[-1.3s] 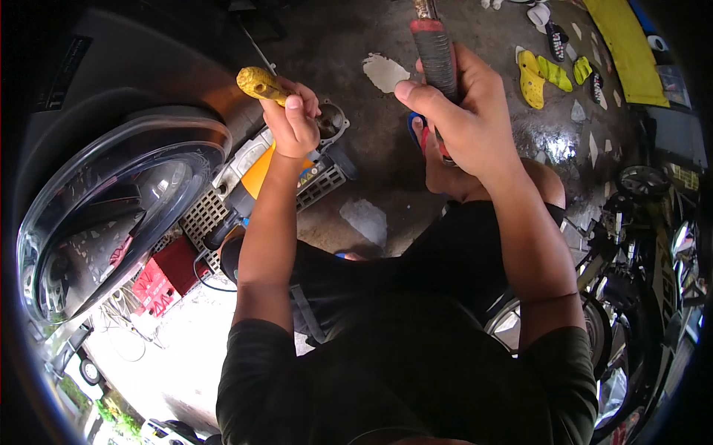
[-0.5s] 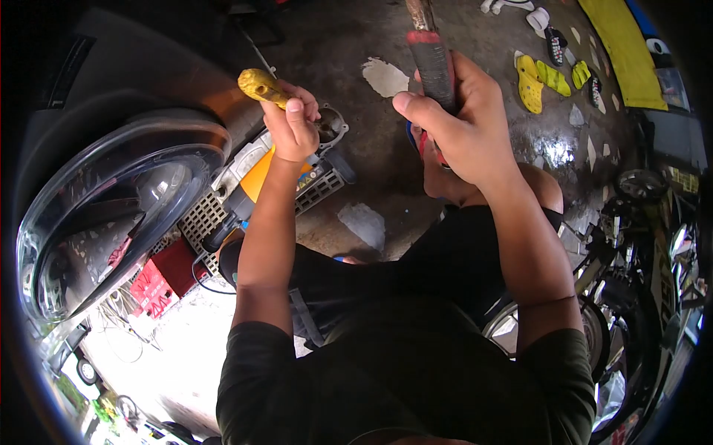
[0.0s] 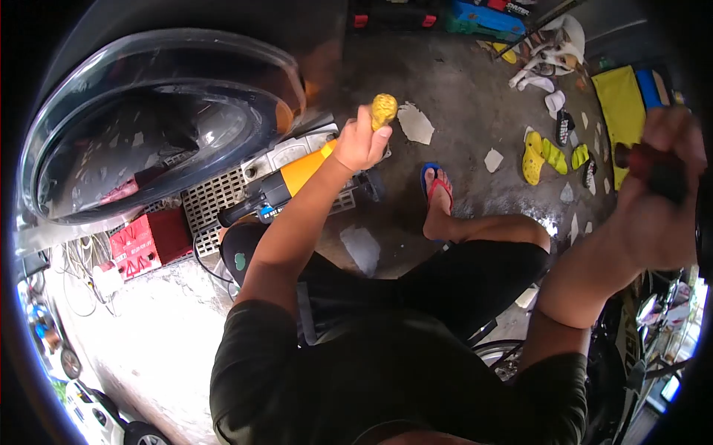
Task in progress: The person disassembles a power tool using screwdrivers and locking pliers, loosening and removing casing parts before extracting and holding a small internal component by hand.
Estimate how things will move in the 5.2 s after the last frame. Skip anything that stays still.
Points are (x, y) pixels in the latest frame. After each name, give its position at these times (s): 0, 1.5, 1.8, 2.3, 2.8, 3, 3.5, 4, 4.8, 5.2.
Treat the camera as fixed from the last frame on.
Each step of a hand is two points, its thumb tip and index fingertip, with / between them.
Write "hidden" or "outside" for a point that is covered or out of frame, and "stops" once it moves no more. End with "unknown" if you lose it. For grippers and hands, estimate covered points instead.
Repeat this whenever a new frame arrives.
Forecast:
yellow-handled screwdriver: (382, 112) (403, 187) (408, 192) stops
red-handled locking pliers: (655, 169) (453, 135) (453, 125) (450, 99) (422, 126) (412, 144) (399, 150) (381, 156) (373, 178) (375, 177)
orange and grey power polisher: (304, 174) (304, 174) (331, 172) (328, 185) (307, 282) (295, 276) (297, 282) (286, 275) (284, 260) (286, 258)
left hand: (389, 128)/(377, 109) (399, 214)/(403, 196) (348, 194)/(348, 153) (322, 219)/(318, 160) (292, 315)/(308, 273) (278, 315)/(297, 277) (289, 319)/(285, 264) (281, 312)/(274, 261) (288, 308)/(291, 278) (290, 305)/(292, 279)
right hand: (630, 97)/(638, 87) (444, 162)/(455, 156) (444, 153)/(462, 137) (439, 122)/(441, 104) (422, 151)/(419, 153) (416, 169)/(406, 161) (405, 178)/(399, 172) (392, 185)/(405, 183) (392, 201)/(401, 198) (393, 205)/(396, 186)

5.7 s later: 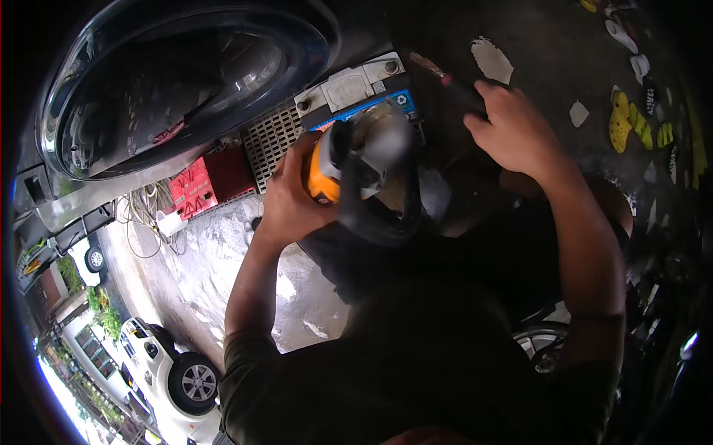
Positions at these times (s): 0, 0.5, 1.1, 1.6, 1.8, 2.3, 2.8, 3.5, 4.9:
yellow-handled screwdriver: (484, 134) (484, 134) (484, 134) (484, 134) (484, 134) (484, 134) (489, 126) (409, 27) (416, 16)
red-handled locking pliers: (457, 87) (466, 83) (496, 100) (467, 71) (468, 47) (598, 63) (626, 87) (611, 95) (594, 98)
orange and grey power polisher: (345, 172) (354, 165) (387, 106) (400, 92) (396, 85) (373, 92) stops
left hand: (347, 198)/(320, 135) (351, 180)/(344, 134) (381, 115)/(398, 94) (397, 102)/(391, 65) (403, 110)/(389, 62) (438, 149)/(435, 114) (486, 139)/(479, 124) (447, 40)/(410, 24) (454, 35)/(420, 16)
right hand: (473, 112)/(485, 106) (484, 111)/(497, 108) (468, 113)/(469, 122) (440, 97)/(444, 85) (443, 68)/(443, 61) (577, 62)/(568, 51) (628, 88)/(599, 75) (612, 56)/(600, 54) (591, 62)/(563, 50)

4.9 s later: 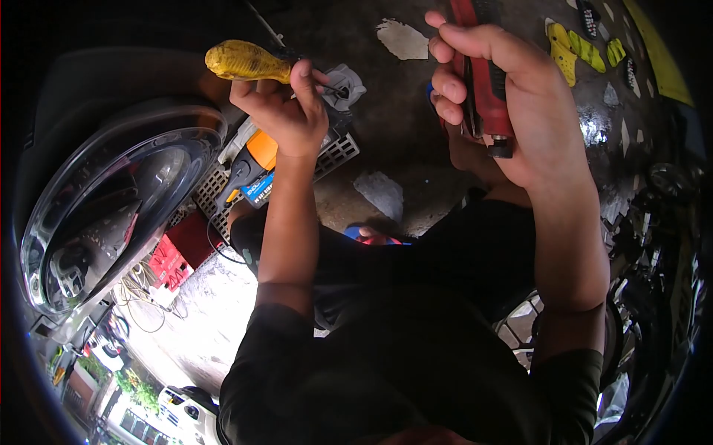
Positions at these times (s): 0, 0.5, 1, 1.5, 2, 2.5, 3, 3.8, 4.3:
yellow-handled screwdriver: (258, 66) (277, 57) (298, 57) (287, 47) outside outside (341, 3) (313, 49) (316, 48)
red-handled locking pliers: (482, 72) (475, 5) (326, 23) (430, 18) (364, 84) (397, 74) (436, 63) (378, 109) (385, 81)
left hand: (307, 62)/(261, 63) (309, 63)/(287, 64) (346, 69)/(317, 60) (320, 55)/(313, 46) (299, 20)/outside outside (356, 13)/(359, 18) outside outside
right hand: (456, 29)/(427, 23) (441, 40)/outside (402, 50)/outside (397, 19)/(409, 19) (340, 114)/(359, 93) (367, 89)/(386, 80) (408, 90)/(427, 72) (400, 134)/(393, 104) (393, 116)/(392, 83)

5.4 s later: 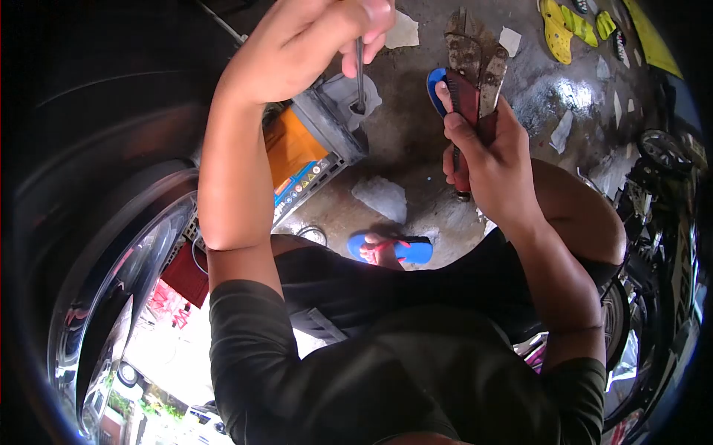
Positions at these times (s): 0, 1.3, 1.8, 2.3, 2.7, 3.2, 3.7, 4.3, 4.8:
yellow-handled screwdriver: (360, 61) (378, 7) (384, 5) (394, 17) (399, 24) (388, 20) (404, 26) (398, 40) outside
red-handled locking pliers: (472, 95) (497, 87) (515, 75) hidden hidden (610, 31) (614, 34) (491, 12) (473, 27)
left hand: (391, 1)/(389, 3) (392, 13)/(395, 16) (396, 16)/(393, 21) (380, 59)/(370, 52) (387, 71)/(379, 53) (386, 72)/(390, 54) (390, 75)/(390, 54) (391, 78)/(392, 56) outside
right hand: (448, 115)/(462, 120) (469, 112)/(467, 112) (480, 113)/(475, 89) unknown

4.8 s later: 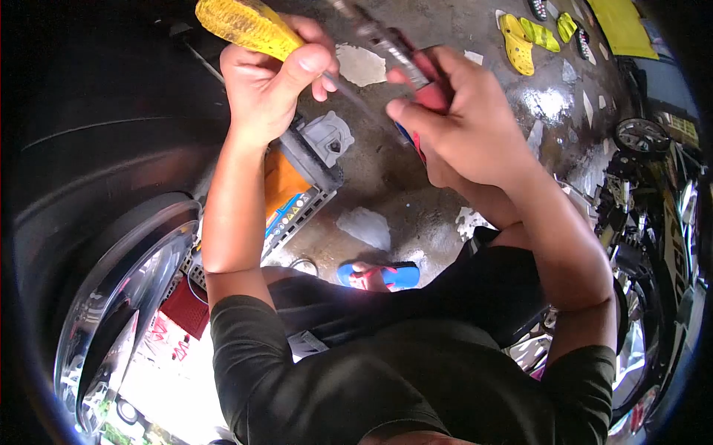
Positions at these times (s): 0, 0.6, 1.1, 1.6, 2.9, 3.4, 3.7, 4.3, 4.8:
yellow-handled screwdriver: (273, 37) (382, 100) stops
red-handled locking pliers: (407, 65) (415, 80) (397, 78) stops
orange and grey power polisher: (290, 170) (295, 158) (295, 153) (270, 176) stops
small dark metal pin: hidden hidden hidden hidden (421, 100) (430, 101) (437, 92) (450, 100) (455, 104)
left hand: (317, 57)/(322, 39) (326, 190)/(270, 133) (297, 184)/(285, 128) (279, 205)/(247, 161) (414, 110)/(406, 98) (423, 110)/(419, 98) (426, 101)/(420, 94) (439, 108)/(438, 100) (445, 111)/(446, 101)
right hand: (396, 110)/(419, 87) (428, 98)/(435, 87) (403, 107)/(396, 92) (396, 154)/(390, 153) (429, 105)/(422, 91) (441, 99)/(439, 91) (449, 69)/(437, 81) (461, 95)/(453, 89) (470, 80)/(456, 92)

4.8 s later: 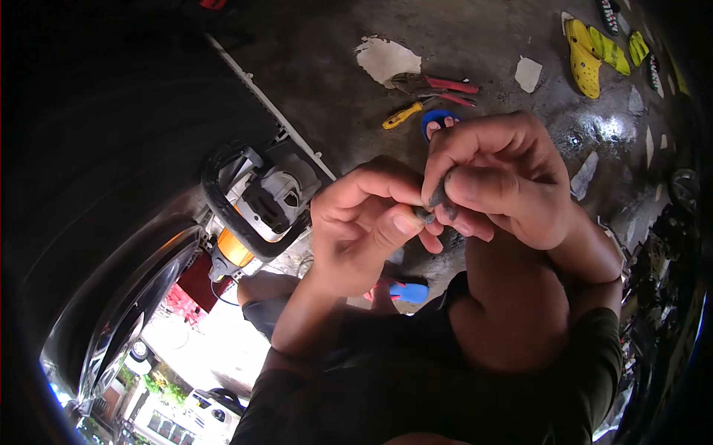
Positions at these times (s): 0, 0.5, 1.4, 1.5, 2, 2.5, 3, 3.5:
red-handled locking pliers: (433, 87) (433, 87) (433, 87) (433, 87) (433, 87) (433, 85) (450, 11) hidden
small dark metal pin: (424, 215) (424, 191) (425, 177) (421, 176) (412, 225) hidden hidden hidden
left hand: (409, 221)/(423, 196) (418, 204)/(409, 179) (418, 187)/(403, 166) (419, 187)/(403, 161) (408, 241)/(401, 220) (270, 290)/(257, 273) (216, 224)/(215, 219) (224, 223)/(219, 221)
right hand: (456, 181)/(432, 195) (442, 206)/(439, 176) (442, 179)/(433, 120) (440, 179)/(432, 112) (487, 68)/(484, 79) (459, 103)/(445, 70) (452, 35)/(448, 36) unknown

